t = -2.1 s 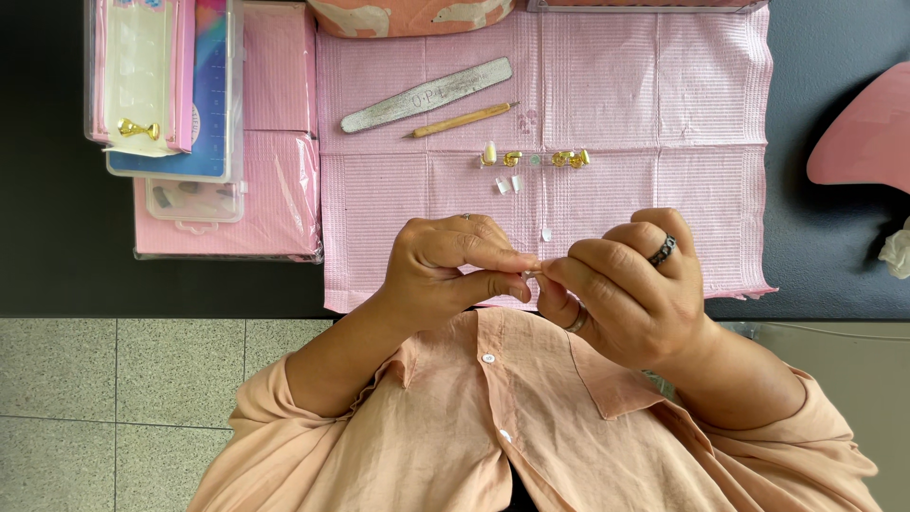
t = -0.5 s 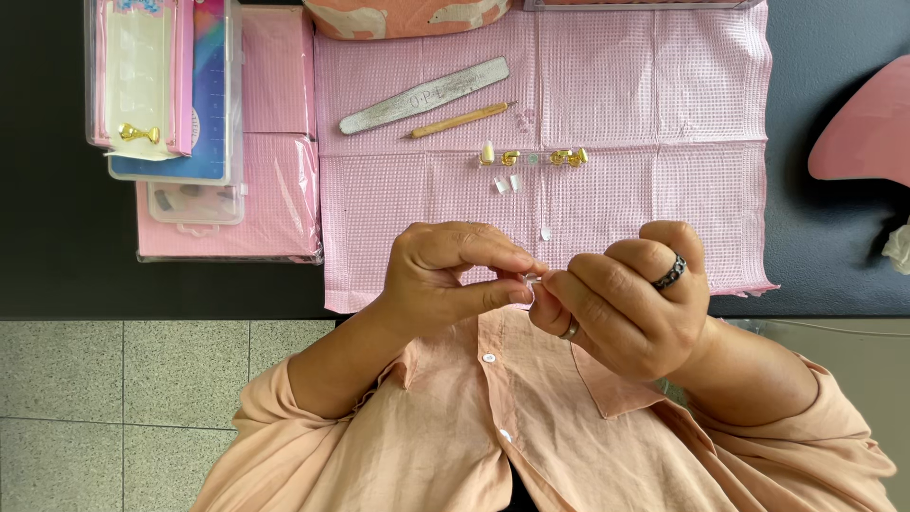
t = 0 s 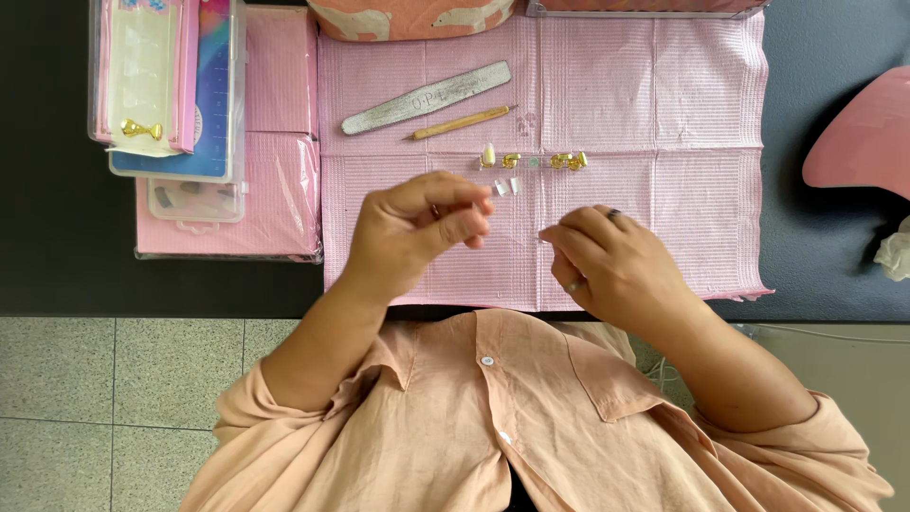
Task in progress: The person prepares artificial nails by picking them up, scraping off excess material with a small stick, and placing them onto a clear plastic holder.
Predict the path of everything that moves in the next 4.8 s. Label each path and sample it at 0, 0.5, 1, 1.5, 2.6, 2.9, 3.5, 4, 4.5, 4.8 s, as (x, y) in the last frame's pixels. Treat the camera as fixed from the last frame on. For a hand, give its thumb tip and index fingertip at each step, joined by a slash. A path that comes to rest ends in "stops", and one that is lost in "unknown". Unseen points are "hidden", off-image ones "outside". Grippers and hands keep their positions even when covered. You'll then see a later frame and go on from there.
clear plastic nail holder with gold stands: (533, 162) (533, 162) (533, 162) (539, 159) (522, 154) (522, 156) (523, 155) (522, 156) (511, 160) (534, 161)
small thin wooden stick: (563, 232) (580, 195) (594, 165) (569, 155) hidden hidden hidden hidden hidden (606, 154)
cream artificial nail: (525, 228) (522, 185) hidden hidden (514, 155) stops
left hand: (486, 226)/(491, 197) (528, 216)/(520, 172) (499, 165)/(506, 132) (502, 180)/(515, 149) (511, 172)/(503, 158) (511, 169)/(505, 158) (508, 169)/(504, 159) (511, 169)/(505, 159) (516, 173)/(505, 161) (513, 181)/(507, 154)
right hand: (556, 244)/(553, 248) (522, 222)/(526, 189) (565, 175)/(576, 154) (552, 160)/(562, 145) (513, 167)/(517, 150) (512, 169)/(516, 153) (513, 166)/(518, 152) (513, 171)/(521, 149) (536, 174)/(526, 164) (596, 163)/(589, 150)

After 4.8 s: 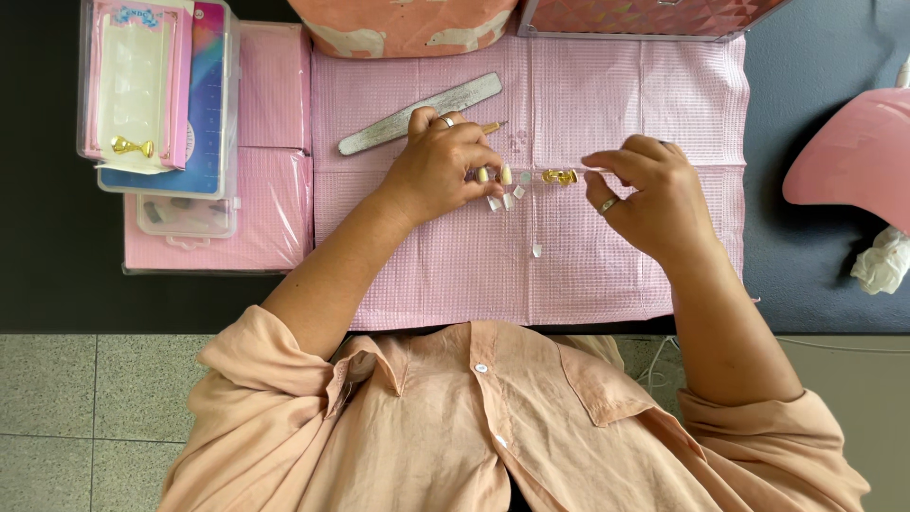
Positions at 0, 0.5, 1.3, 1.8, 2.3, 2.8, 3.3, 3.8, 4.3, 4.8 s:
small thin wooden stick: (594, 171) (521, 222) (532, 287) (544, 360) (526, 363) (520, 368) (532, 376) (533, 376) (534, 361) (540, 366)
cream artificial nail: (508, 201) (508, 201) (513, 287) (496, 317) (489, 319) (486, 321) (490, 324) (493, 324) (497, 321) (502, 318)
left hand: (504, 195)/(498, 169) (481, 192)/(473, 168) (497, 277)/(512, 238) (496, 347)/(513, 297) (497, 349)/(504, 303) (493, 347)/(499, 306) (488, 346)/(499, 304) (488, 344)/(502, 304) (496, 349)/(505, 307) (497, 345)/(508, 304)
right hand: (585, 179)/(578, 166) (521, 223)/(522, 213) (540, 283)/(523, 284) (528, 307)/(511, 317) (503, 322)/(505, 325) (505, 318)/(497, 321) (512, 334)/(503, 318) (518, 337)/(503, 315) (516, 331)/(509, 316) (520, 328)/(511, 314)

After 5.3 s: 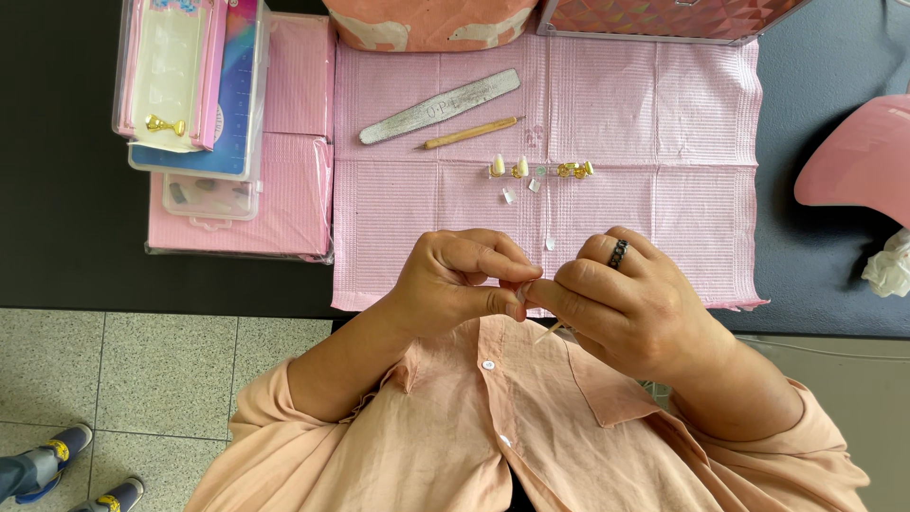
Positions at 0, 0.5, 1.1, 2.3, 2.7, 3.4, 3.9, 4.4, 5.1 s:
clear plastic nail holder with gold stands: (540, 169) (540, 169) (540, 169) (545, 169) (543, 169) (559, 167) stops
small thin wooden stick: (549, 331) (546, 318) (593, 301) (574, 167) (580, 172) (612, 175) stops
cream artificial nail: (522, 290) (521, 283) (519, 274) hidden (529, 164) (568, 166) stops
left hand: (520, 311)/(530, 277) (526, 312)/(538, 278) (521, 301)/(531, 261) (528, 168)/(535, 145) (536, 172)/(543, 149) (573, 182)/(576, 159) (570, 180)/(575, 161) (570, 178)/(572, 162) (553, 168)/(567, 158)
right hand: (541, 295)/(534, 287) (550, 286)/(539, 285) (568, 278)/(566, 282) (573, 176)/(582, 162) (572, 179)/(571, 161) (603, 179)/(602, 157) (595, 180)/(593, 165) stops

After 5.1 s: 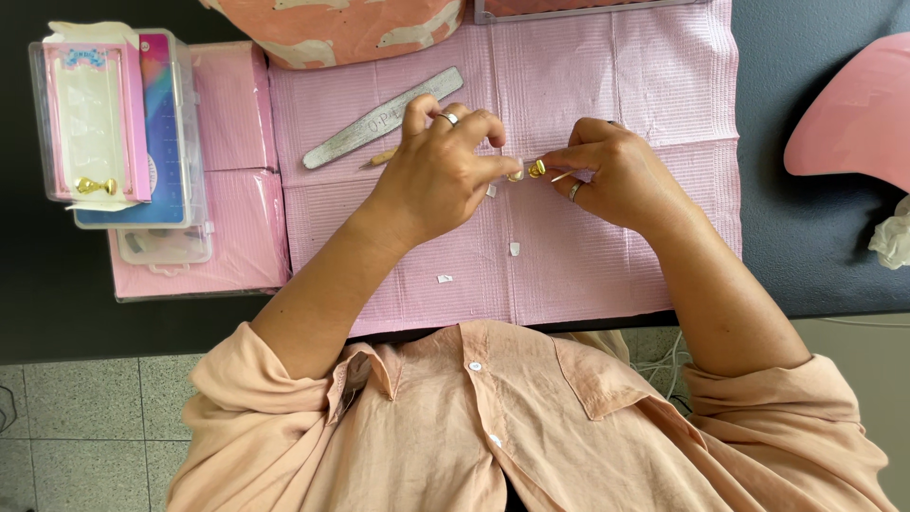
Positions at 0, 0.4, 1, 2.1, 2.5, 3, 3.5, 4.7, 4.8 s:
clear plastic nail holder with gold stands: (509, 174) (494, 176) (483, 176) stops
small thin wooden stick: (562, 176) (571, 168) hidden (517, 230) (511, 239) (518, 249) (513, 250) (517, 244) (518, 243)
cream artificial nail: hidden hidden (459, 242) (433, 274) (444, 284) (445, 292) stops
left hand: (495, 177)/(507, 165) (466, 200)/(464, 201) (443, 252)/(459, 248) (397, 300)/(404, 303) (405, 316)/(416, 317) (416, 319)/(423, 323) stops
right hand: (548, 178)/(543, 165) (564, 178)/(547, 156) (498, 247)/(484, 249) (461, 277)/(457, 280) (471, 290)/(465, 292) (469, 302)/(461, 297) (478, 297)/(471, 301) (475, 289)/(470, 295) (480, 287)/(477, 295)

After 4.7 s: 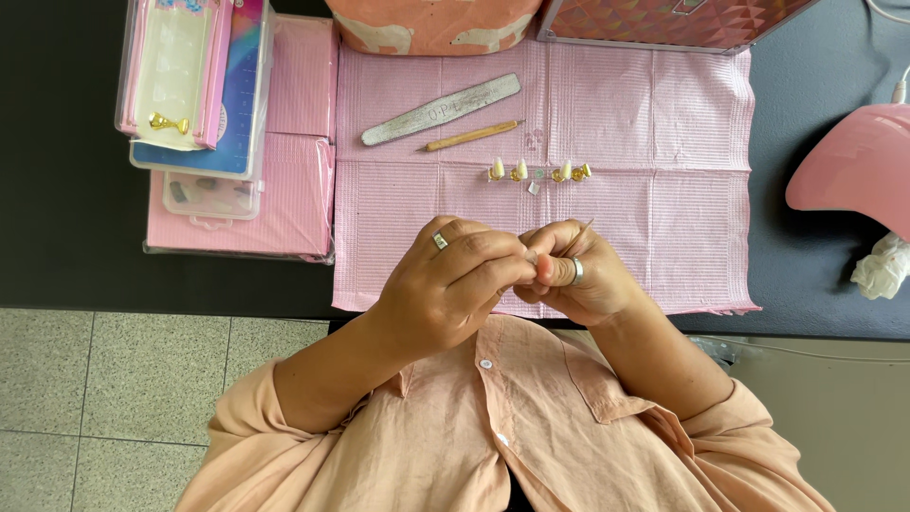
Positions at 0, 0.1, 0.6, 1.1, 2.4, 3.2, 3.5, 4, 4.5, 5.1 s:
small thin wooden stick: (584, 229) (585, 228) (591, 225) (581, 226) (573, 223) (585, 224) (596, 207) (612, 181) (605, 182) (625, 175)
cream artificial nail: (530, 256) (534, 257) (531, 246) (528, 248) (523, 236) hidden hidden (582, 170) stops
left hand: (516, 262)/(527, 271) (520, 266)/(529, 271) (524, 256)/(531, 257) (525, 254)/(525, 258) (517, 244)/(518, 254) (536, 226)/(531, 231) (538, 229)/(536, 233) (503, 207)/(514, 199) (486, 181)/(491, 149) (488, 178)/(492, 164)
right hand: (541, 267)/(531, 274) (545, 265)/(536, 275) (539, 256)/(530, 267) (544, 247)/(531, 264) (532, 241)/(525, 256) (544, 226)/(533, 235) (601, 186)/(599, 191) (584, 170)/(597, 170) (581, 166)/(593, 172) (592, 179)/(590, 147)

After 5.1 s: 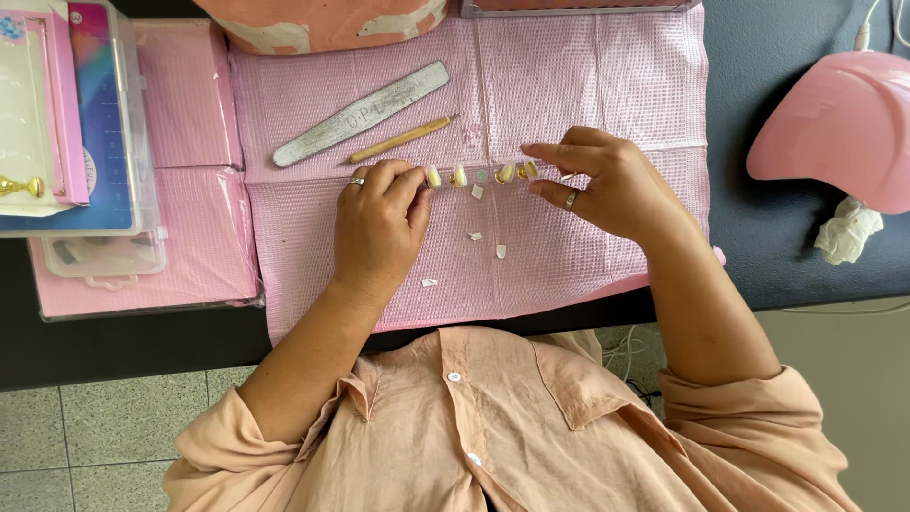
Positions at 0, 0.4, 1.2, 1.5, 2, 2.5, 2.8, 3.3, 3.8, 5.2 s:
clear plastic nail holder with gold stands: (482, 175) (481, 175) (478, 176) (499, 187) (500, 181) (500, 185) (508, 224) (500, 168) (497, 177) (497, 177)
small thin wooden stick: (572, 176) (568, 179) (553, 185) (528, 268) (527, 273) (581, 196) (584, 192) (588, 185) (556, 267) (506, 265)
cream artificial nail: (459, 175) (459, 175) (459, 175) (479, 189) (474, 177) (477, 186) (487, 226) (476, 160) (475, 174) (475, 174)
cream artificial nail: (506, 172) (506, 172) (506, 172) (524, 172) (523, 176) (524, 177) (533, 215) (529, 158) (524, 173) (524, 173)
cream artificial nail: (530, 166) (529, 166) (529, 166) (547, 165) (547, 176) (548, 174) (555, 209) (553, 158) (547, 170) (547, 170)
right hand: (537, 183)/(530, 148) (531, 181)/(527, 156) (515, 188)/(517, 164) (507, 254)/(507, 240) (509, 265)/(509, 244) (552, 199)/(555, 162) (553, 222)/(555, 194) (552, 187)/(557, 168) (526, 247)/(529, 230) (496, 258)/(509, 252)

